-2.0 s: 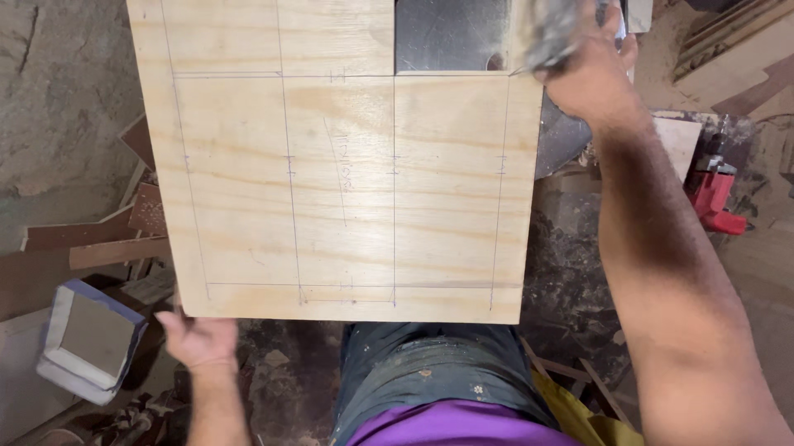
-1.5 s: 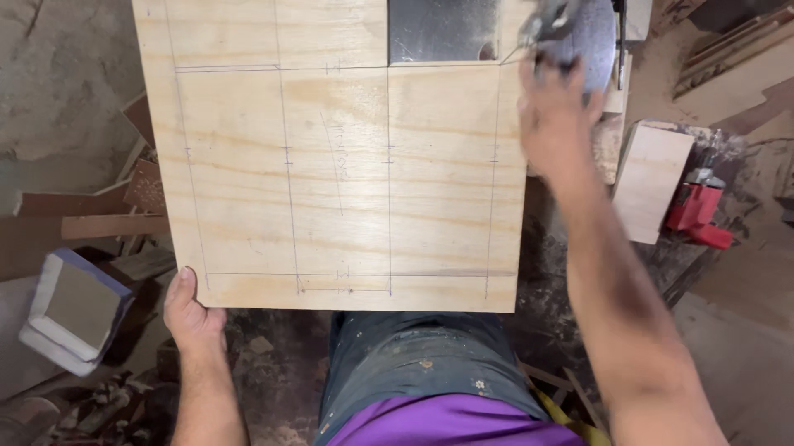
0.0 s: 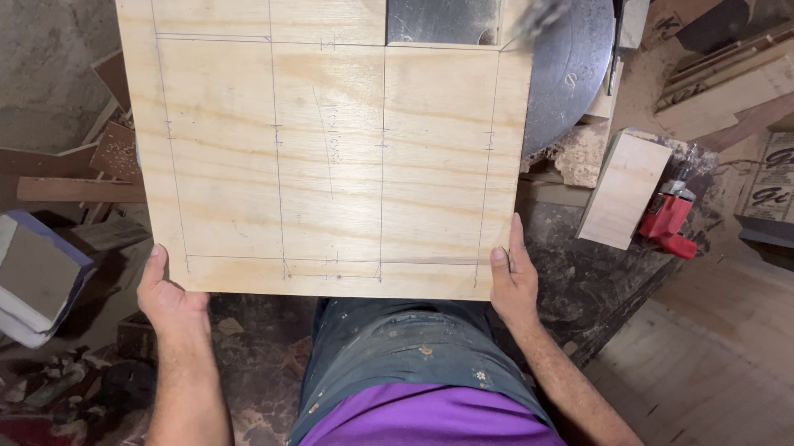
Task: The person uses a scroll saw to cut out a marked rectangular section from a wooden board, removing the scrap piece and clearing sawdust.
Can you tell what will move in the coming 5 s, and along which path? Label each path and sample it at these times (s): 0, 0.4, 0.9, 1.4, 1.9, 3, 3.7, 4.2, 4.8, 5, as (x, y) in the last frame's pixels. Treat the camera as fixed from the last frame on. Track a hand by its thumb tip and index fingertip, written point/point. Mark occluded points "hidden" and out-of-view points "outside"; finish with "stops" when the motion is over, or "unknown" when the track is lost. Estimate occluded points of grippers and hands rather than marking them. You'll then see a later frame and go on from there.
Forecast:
left hand: (154, 248)/(168, 231) (152, 249)/(164, 228) (158, 243)/(170, 223) (153, 237)/(166, 220) (150, 243)/(165, 224) (156, 239)/(168, 222) (155, 234)/(168, 215) (150, 245)/(163, 227) (151, 236)/(164, 218) (149, 232)/(162, 212)
right hand: (497, 250)/(516, 218) (499, 248)/(518, 216) (497, 247)/(516, 215) (494, 247)/(514, 216) (493, 245)/(513, 214) (495, 242)/(515, 211) (497, 237)/(517, 206) (493, 235)/(513, 204) stops

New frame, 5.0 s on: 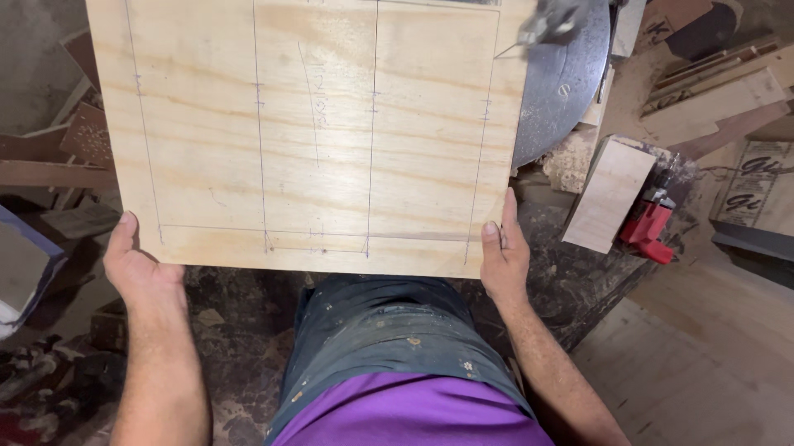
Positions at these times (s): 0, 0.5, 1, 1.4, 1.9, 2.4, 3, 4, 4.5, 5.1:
marked plywood board with rectangular cutout: (313, 124) (310, 130) (308, 134) (312, 132) (312, 128) (311, 126) (313, 121) (324, 126) (319, 115) (308, 94)
left hand: (125, 219)/(140, 199) (121, 213)/(135, 191) (119, 205)/(134, 183) (120, 204)/(133, 183) (121, 199)/(135, 177) (124, 207)/(139, 185) (125, 198)/(137, 177) (131, 212)/(144, 197) (116, 189)/(131, 179) (69, 130)/(90, 118)
right hand: (489, 224)/(510, 194) (490, 219)/(510, 187) (488, 216)/(511, 185) (491, 216)/(512, 183) (492, 209)/(515, 177) (495, 204)/(517, 171) (497, 195)/(518, 163) (485, 241)/(506, 209) (497, 222)/(522, 188) (506, 100)/(509, 0)

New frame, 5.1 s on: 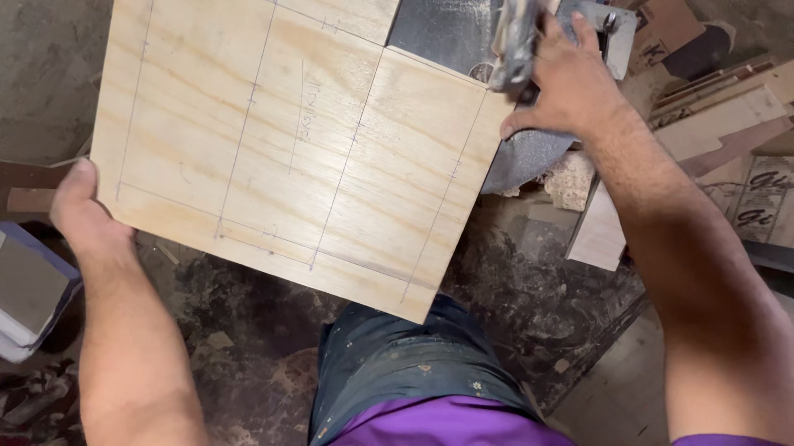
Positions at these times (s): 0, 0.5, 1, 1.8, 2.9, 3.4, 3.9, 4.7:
marked plywood board with rectangular cutout: (308, 130) (300, 131) (356, 79) (435, 79) (390, 72) (368, 81) (374, 76) (460, 87)
left hand: (78, 165)/(99, 151) (289, 247)/(299, 238) (235, 82)/(233, 82) (262, 99)/(237, 109) (239, 166)/(226, 175) (239, 206)/(236, 218) (235, 208)/(231, 227) (237, 129)/(215, 140)
right hand: (498, 137)/(498, 46) (476, 148)/(518, 67) (446, 141)/(495, 101) (463, 218)/(505, 181) (601, 196)/(609, 192) (573, 94)/(588, 75) (696, 34)/(657, 46) (660, 196)/(656, 205)

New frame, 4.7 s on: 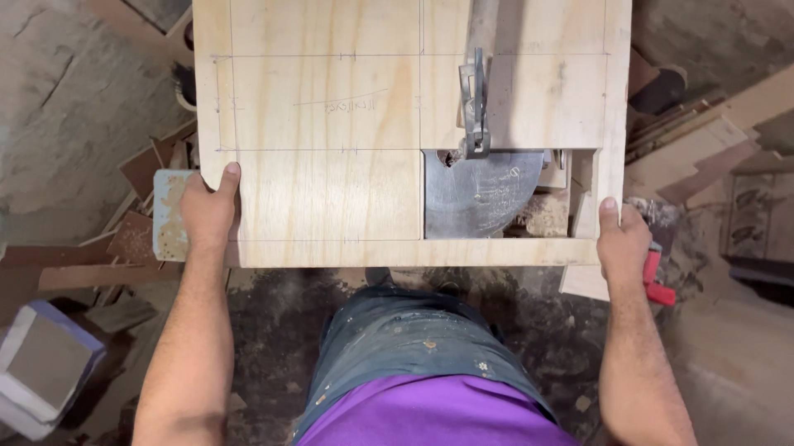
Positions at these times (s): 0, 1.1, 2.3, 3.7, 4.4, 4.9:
marked plywood board with rectangular cutout: (409, 111) (333, 20) (333, 20) (396, 79) (373, 63) (277, 129)
left hand: (235, 168)/(216, 181) (440, 133)/(435, 112) (461, 110)/(446, 111) (219, 129)/(195, 129) (138, 134)/(151, 152) (52, 255)/(68, 272)
right hand: (609, 203)/(610, 214) (439, 135)/(430, 127) (451, 45)/(481, 42) (651, 75)/(639, 93) (648, 45)/(616, 59) (511, 10)/(465, 32)

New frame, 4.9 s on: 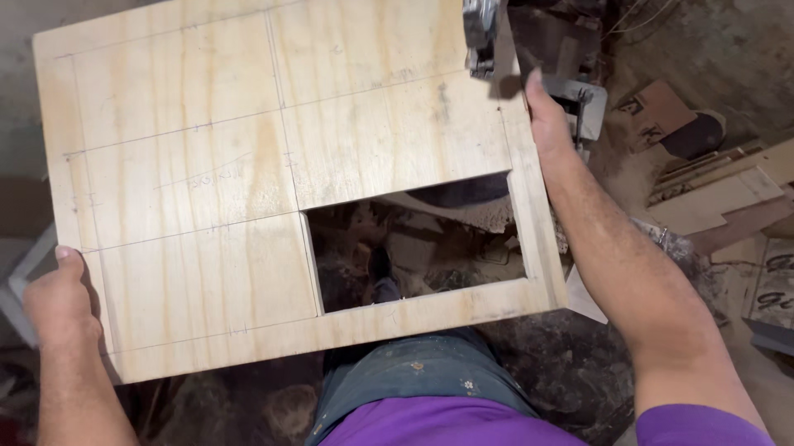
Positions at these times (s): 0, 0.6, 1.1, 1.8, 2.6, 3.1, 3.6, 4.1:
marked plywood board with rectangular cutout: (298, 171) (264, 189) (262, 197) (269, 204) (285, 212) (294, 210) (285, 202) (286, 199)
thin scroll saw blade: hidden hidden hidden (473, 141) (484, 158) (491, 165) (494, 155) hidden
left hand: (68, 248)/(80, 264) (81, 299)/(102, 310) (81, 305)/(104, 315) (113, 302)/(133, 315) (329, 170)/(294, 137) (430, 164)/(429, 145) (498, 170)/(489, 143) (494, 159)/(486, 162)
right hand: (536, 72)/(490, 85) (480, 69)/(459, 78) (492, 98)/(480, 93) (473, 130)/(493, 137) (486, 142)/(509, 159) (494, 148)/(516, 162) (513, 128)/(522, 129) (511, 99)/(521, 110)

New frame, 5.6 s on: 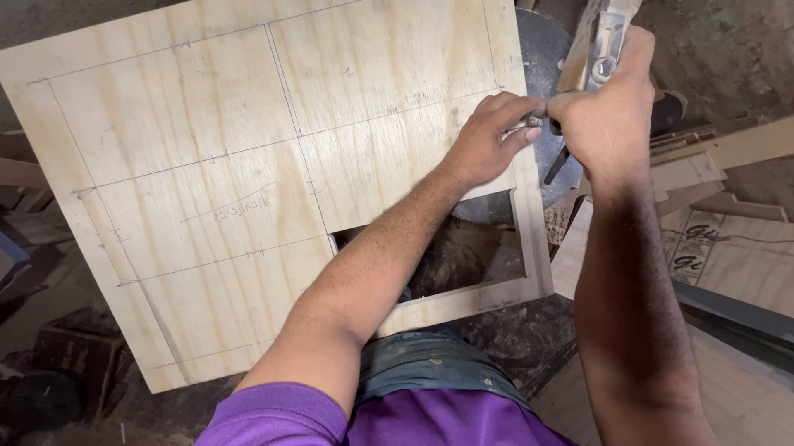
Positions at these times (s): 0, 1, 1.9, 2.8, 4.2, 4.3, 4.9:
marked plywood board with rectangular cutout: (295, 180) (290, 176) (301, 162) (311, 149) (327, 185) (334, 182) (431, 209)
left hand: (538, 133)/(542, 105) (535, 127)/(542, 105) (512, 129)/(539, 68) (63, 160)/(12, 149) (125, 292)/(147, 296) (139, 302)/(162, 298) (356, 359)/(370, 361)
right hand: (564, 102)/(611, 39) (528, 162)/(591, 139) outside/(656, 4) (532, 112)/(543, 115) (543, 162)/(551, 147) (533, 194)/(542, 184) (412, 391)/(396, 362)

